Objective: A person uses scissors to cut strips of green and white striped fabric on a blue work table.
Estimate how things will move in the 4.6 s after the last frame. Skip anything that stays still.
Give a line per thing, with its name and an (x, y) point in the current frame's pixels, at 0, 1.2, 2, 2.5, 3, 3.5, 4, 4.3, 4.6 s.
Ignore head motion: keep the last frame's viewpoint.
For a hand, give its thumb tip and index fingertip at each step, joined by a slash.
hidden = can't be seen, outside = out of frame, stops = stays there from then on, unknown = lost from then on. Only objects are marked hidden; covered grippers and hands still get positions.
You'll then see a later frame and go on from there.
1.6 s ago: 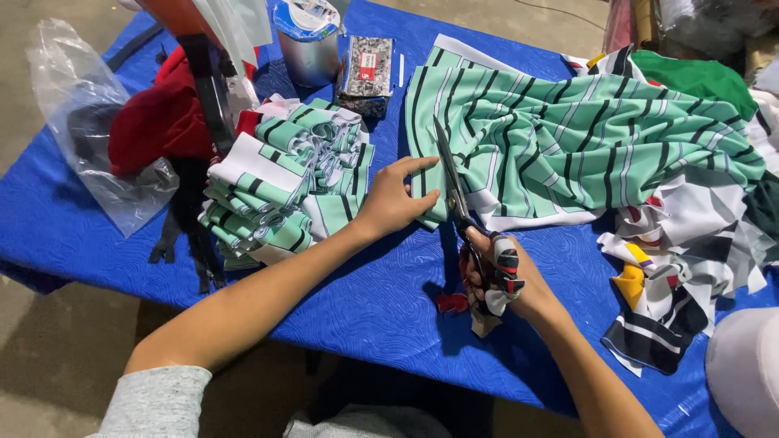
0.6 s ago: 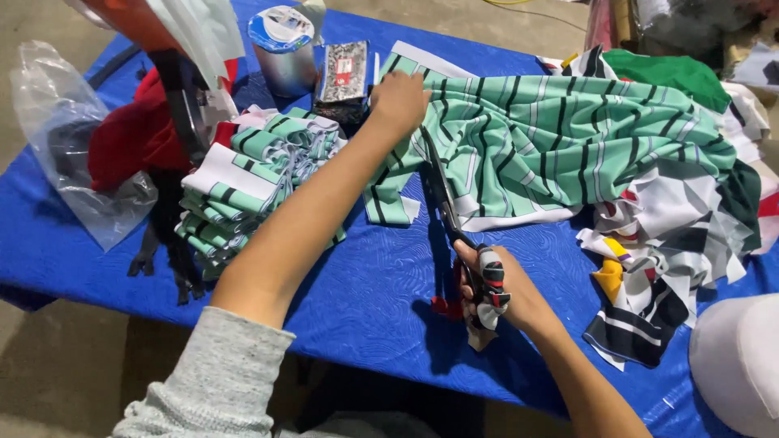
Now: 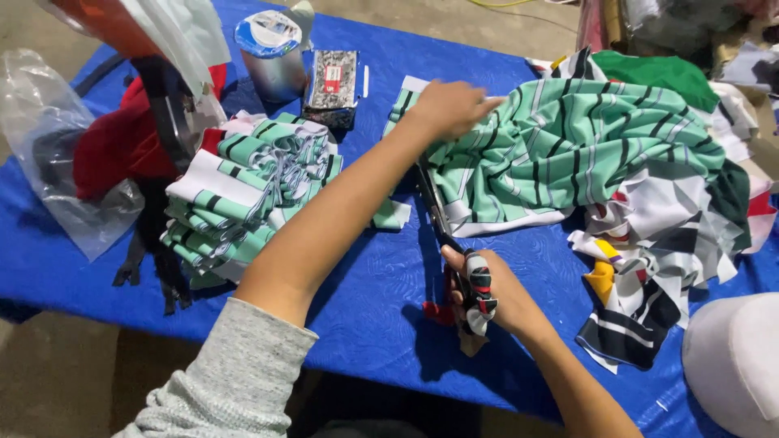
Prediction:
large black scissors with cloth-wrapped handles: (446, 238) (439, 235) (439, 241) (439, 243) (440, 243) (442, 242) (429, 251) (434, 247) (425, 256)
large mint green striped fabric: (545, 146) (527, 146) (526, 145) (528, 147) (530, 148) (530, 147) (530, 146) (524, 147) (520, 146)
left hand: (500, 100)/(481, 105) (403, 171)/(391, 156) (399, 180)/(398, 179) (392, 176)/(393, 138) (375, 137)/(390, 122) (449, 56)/(430, 72) (382, 178)/(357, 164) (381, 182)/(370, 178) (374, 192)/(374, 156)
right hand: (437, 248)/(462, 300) (432, 250)/(438, 301) (431, 256)/(448, 313) (430, 255)/(449, 312) (432, 258)/(451, 314) (440, 254)/(462, 314) (423, 265)/(430, 315) (426, 256)/(428, 306) (424, 261)/(425, 310)

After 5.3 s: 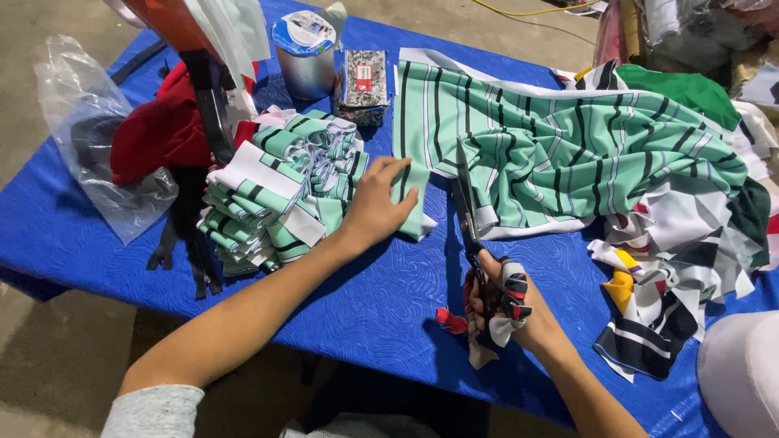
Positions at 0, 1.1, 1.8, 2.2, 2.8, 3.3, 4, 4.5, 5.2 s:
large black scissors with cloth-wrapped handles: (473, 246) (463, 254) (454, 254) (455, 254) (456, 255) (458, 254) (459, 252) stops
left hand: (414, 191)/(412, 163) (448, 167)/(449, 160) (422, 183)/(411, 184) (417, 185)/(403, 186) (421, 195)/(425, 171) (427, 198)/(432, 182) (427, 201)/(432, 184) (426, 201)/(430, 181) (426, 204)/(426, 177)
right hand: (462, 257)/(456, 302) (446, 266)/(451, 303) (458, 266)/(460, 316) (458, 263)/(465, 316) (456, 267)/(455, 317) (441, 276)/(444, 315) (445, 268)/(451, 313) (448, 264)/(463, 321) (445, 264)/(450, 310)

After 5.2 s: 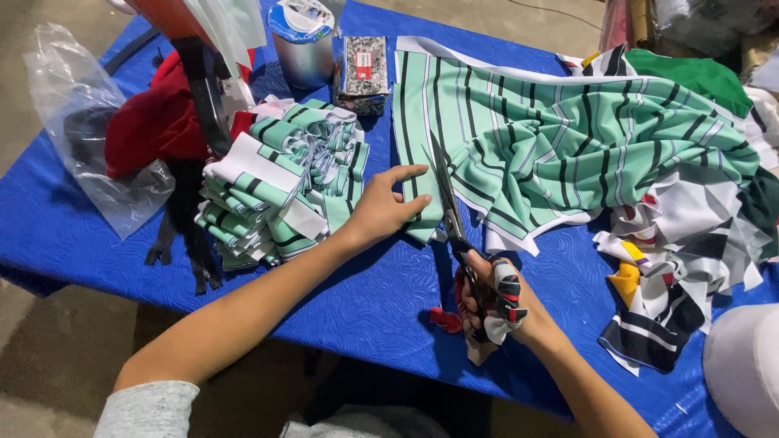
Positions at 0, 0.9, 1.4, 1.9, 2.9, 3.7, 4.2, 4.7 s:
large black scissors with cloth-wrapped handles: (459, 241) (456, 239) (453, 236) (451, 236) (448, 230) (450, 227) stops
left hand: (427, 196)/(426, 168) (426, 198)/(426, 168) (426, 198)/(425, 169) (426, 199)/(425, 168) (427, 199)/(425, 169) (428, 202)/(427, 170) (429, 204)/(428, 172) (426, 181)/(406, 139)
right hand: (446, 258)/(451, 304) (443, 256)/(446, 300) (440, 255)/(441, 296) (441, 255)/(439, 295) (441, 249)/(436, 287) (445, 242)/(436, 279) (447, 236)/(438, 272) (447, 234)/(435, 269)

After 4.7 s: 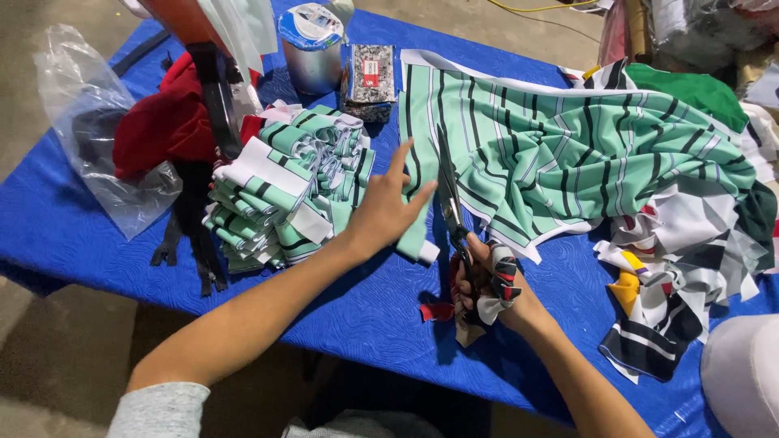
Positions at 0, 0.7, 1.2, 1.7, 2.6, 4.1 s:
left hand: (434, 188)/(414, 146) (423, 174)/(427, 144) (428, 157)/(431, 147) (424, 167)/(430, 148) (428, 171)/(424, 144) (430, 182)/(428, 154)
right hand: (453, 241)/(440, 275) (463, 238)/(448, 270) (479, 232)/(459, 263) (478, 237)/(456, 266) (477, 238)/(454, 265) (473, 237)/(446, 260)

